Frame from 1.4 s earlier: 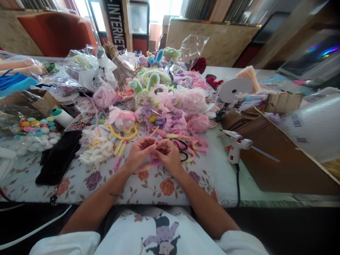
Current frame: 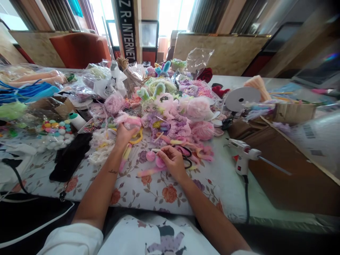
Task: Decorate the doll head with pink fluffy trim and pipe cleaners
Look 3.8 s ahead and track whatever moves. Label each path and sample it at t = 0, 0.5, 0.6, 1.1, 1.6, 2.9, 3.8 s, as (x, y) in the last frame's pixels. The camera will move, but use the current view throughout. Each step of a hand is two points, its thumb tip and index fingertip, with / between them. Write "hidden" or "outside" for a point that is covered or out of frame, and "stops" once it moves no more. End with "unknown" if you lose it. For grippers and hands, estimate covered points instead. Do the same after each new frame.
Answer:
doll head with pink fluffy trim: (130, 123) (132, 123) (139, 129) (148, 138) (147, 138) (152, 140) (152, 140)
left hand: (138, 127)/(127, 120) (137, 132)/(133, 122) (143, 139)/(142, 128) (154, 150)/(154, 143) (145, 135)/(147, 134) (157, 151)/(158, 143) (156, 150)/(156, 147)

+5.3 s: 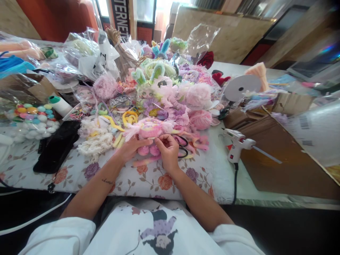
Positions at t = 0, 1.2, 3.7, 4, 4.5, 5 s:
left hand: (154, 141)/(156, 136) (151, 138)/(152, 133) (143, 145)/(145, 135) (148, 143)/(150, 134) unknown

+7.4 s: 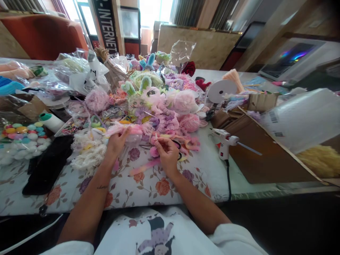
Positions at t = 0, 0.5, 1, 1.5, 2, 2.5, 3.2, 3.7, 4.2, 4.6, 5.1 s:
small ribbon bow with pink pom-poms: (155, 145) (153, 144) (149, 147) (149, 150) (148, 151) (146, 147) (134, 146) (139, 152) (145, 157) (146, 159) (148, 158)
white hot glue gun: (225, 140) (225, 140) (225, 140) (225, 140) (225, 140) (227, 141) (173, 152) (177, 148) (170, 140) (168, 138) (167, 139)
left hand: (131, 128)/(128, 135) (154, 149)/(154, 140) (146, 144)/(146, 142) (149, 146)/(148, 146) (144, 144)/(143, 145) (142, 142)/(143, 143) (132, 136)/(134, 137) (140, 142)/(142, 145) (149, 149)/(148, 152) (149, 152)/(149, 155) (149, 154)/(149, 156)
right hand: (156, 141)/(157, 140) (153, 145)/(156, 140) (156, 144)/(156, 138) (154, 142)/(154, 147) (192, 139)/(190, 137) (217, 147)/(223, 148) (162, 165)/(160, 159) (158, 155)/(161, 149) (154, 149)/(159, 144) stops

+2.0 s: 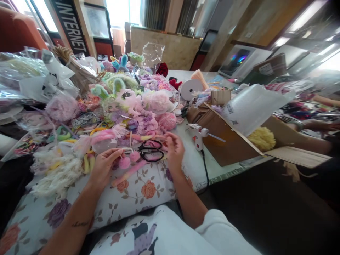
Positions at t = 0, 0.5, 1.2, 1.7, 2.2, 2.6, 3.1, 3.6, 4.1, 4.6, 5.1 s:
small ribbon bow with pink pom-poms: (128, 156) (126, 153) (112, 154) (117, 159) (125, 163) (127, 165) (128, 163) (123, 159) stops
white hot glue gun: (199, 133) (200, 133) (153, 153) (156, 148) (149, 141) (147, 140) (146, 140) (158, 142) (151, 165) (149, 163) (149, 162)
left hand: (122, 149)/(123, 151) (120, 148)/(122, 149) (107, 144)/(110, 144) (118, 148)/(120, 151) (128, 155)/(128, 158) (129, 158)/(130, 160) (130, 159)/(130, 161) (123, 153)/(124, 159) (123, 152)/(123, 155) stops
right hand: (169, 137)/(167, 135) (192, 140)/(197, 140) (143, 168)/(141, 162) (138, 158)/(142, 152) (133, 153)/(139, 147) (134, 156)/(138, 147) (134, 155)/(137, 148) (146, 150)/(144, 149) (142, 176)/(142, 177) (140, 172)/(142, 178) (140, 172)/(143, 177)

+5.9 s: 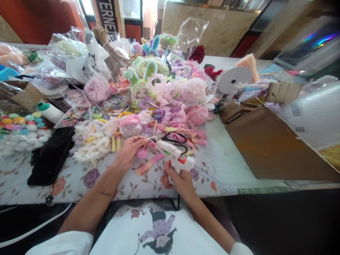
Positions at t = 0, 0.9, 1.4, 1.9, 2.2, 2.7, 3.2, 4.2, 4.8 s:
white hot glue gun: (175, 155) (178, 155) (176, 156) (177, 156) (178, 155) (175, 156) (175, 156) (178, 155) (248, 139)
right hand: (165, 162)/(166, 169) (167, 162)/(168, 170) (166, 162)/(168, 172) (167, 162)/(169, 173) (167, 162)/(169, 172) (164, 163)/(166, 168) (165, 163)/(166, 169) (167, 163)/(167, 163) (231, 143)/(230, 143)

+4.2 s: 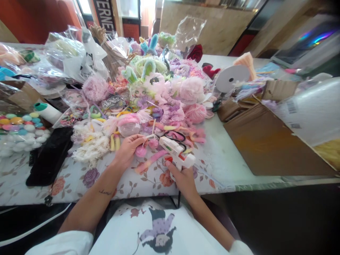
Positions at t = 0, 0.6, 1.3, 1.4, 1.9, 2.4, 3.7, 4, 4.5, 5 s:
small ribbon bow with pink pom-poms: (147, 145) (149, 143) (149, 143) (150, 143) (154, 156) (153, 161) (154, 136) (151, 136) stops
white hot glue gun: (176, 152) (246, 136) (237, 136) stops
left hand: (148, 137)/(147, 141) (148, 137)/(147, 141) (148, 138)/(148, 139) (148, 138)/(148, 140) (152, 148)/(152, 151) (154, 154)/(158, 155) (147, 135)/(147, 138) (145, 134)/(144, 136) (146, 136)/(148, 139) (143, 134)/(143, 137)
right hand: (166, 161)/(166, 161) (229, 140)/(228, 141) (230, 150)/(236, 155) (226, 149)/(225, 152) (154, 148)/(156, 145) (152, 157)/(154, 154) (158, 133)/(161, 134) (155, 135)/(156, 136) (155, 134)/(156, 137) (157, 136)/(155, 138)

